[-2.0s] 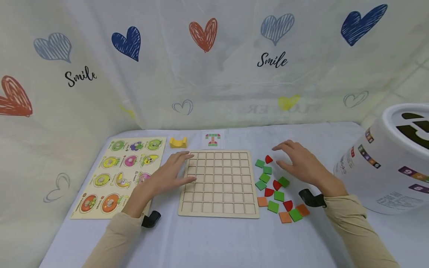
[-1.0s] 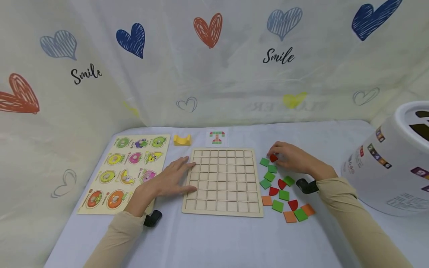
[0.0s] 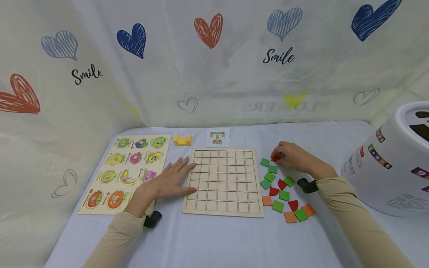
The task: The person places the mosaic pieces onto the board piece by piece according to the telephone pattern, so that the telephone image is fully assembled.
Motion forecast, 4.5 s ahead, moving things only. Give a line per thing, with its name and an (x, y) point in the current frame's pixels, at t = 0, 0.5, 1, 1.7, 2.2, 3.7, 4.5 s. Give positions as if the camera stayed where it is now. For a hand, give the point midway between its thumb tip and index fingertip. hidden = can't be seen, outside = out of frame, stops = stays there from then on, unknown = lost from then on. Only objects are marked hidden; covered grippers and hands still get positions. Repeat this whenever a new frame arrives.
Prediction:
red quarter-circle tile: (276, 158) (277, 158) (278, 158) (257, 156) (251, 156) (240, 160) (240, 161)
right hand: (281, 162) (283, 162) (283, 162) (260, 159) (254, 161) (244, 159) (246, 160)

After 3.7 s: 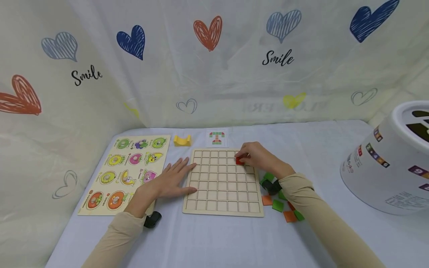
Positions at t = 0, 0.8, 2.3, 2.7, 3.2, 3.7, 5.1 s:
green square tile: hidden hidden (272, 168) (273, 168) (272, 167) (260, 162) (231, 161)
right hand: (244, 160) (245, 160) (276, 171) (277, 171) (277, 170) (267, 163) (235, 159)

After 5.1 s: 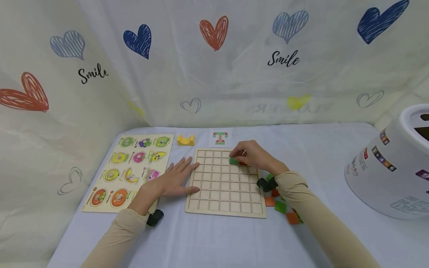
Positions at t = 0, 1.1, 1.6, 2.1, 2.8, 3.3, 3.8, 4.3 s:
green square tile: (266, 162) (266, 162) (266, 162) (266, 162) (266, 162) (267, 162) (263, 157) (243, 157)
right hand: (238, 159) (238, 160) (239, 161) (262, 158) (271, 164) (272, 165) (270, 159) (248, 158)

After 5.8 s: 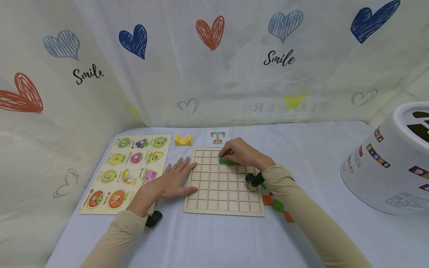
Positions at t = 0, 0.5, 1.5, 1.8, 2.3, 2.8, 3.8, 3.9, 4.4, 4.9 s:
green square tile: (266, 184) (266, 184) (266, 184) (266, 184) (266, 184) (268, 184) (235, 167) (231, 166) (215, 160) (214, 160)
right hand: (227, 160) (227, 159) (235, 158) (252, 168) (267, 187) (269, 189) (243, 169) (238, 167) (220, 158) (219, 159)

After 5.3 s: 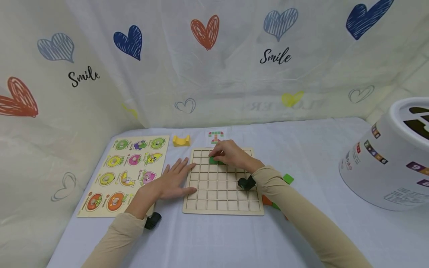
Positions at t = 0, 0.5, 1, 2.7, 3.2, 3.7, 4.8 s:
red quarter-circle tile: hidden hidden hidden (270, 191) (271, 191) (247, 173) (204, 159)
right hand: (217, 160) (217, 159) (217, 161) (276, 196) (276, 197) (250, 180) (209, 159)

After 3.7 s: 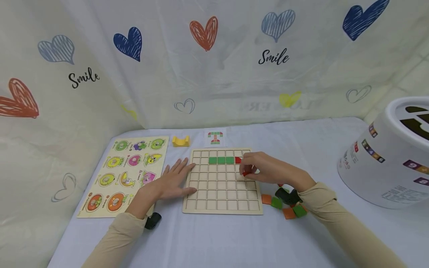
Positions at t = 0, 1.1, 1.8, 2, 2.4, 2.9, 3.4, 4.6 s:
red quarter-circle tile: (247, 172) (204, 159) stops
right hand: (250, 179) (209, 159) (209, 160) (208, 160) (208, 160) (208, 161) (211, 162) (272, 179)

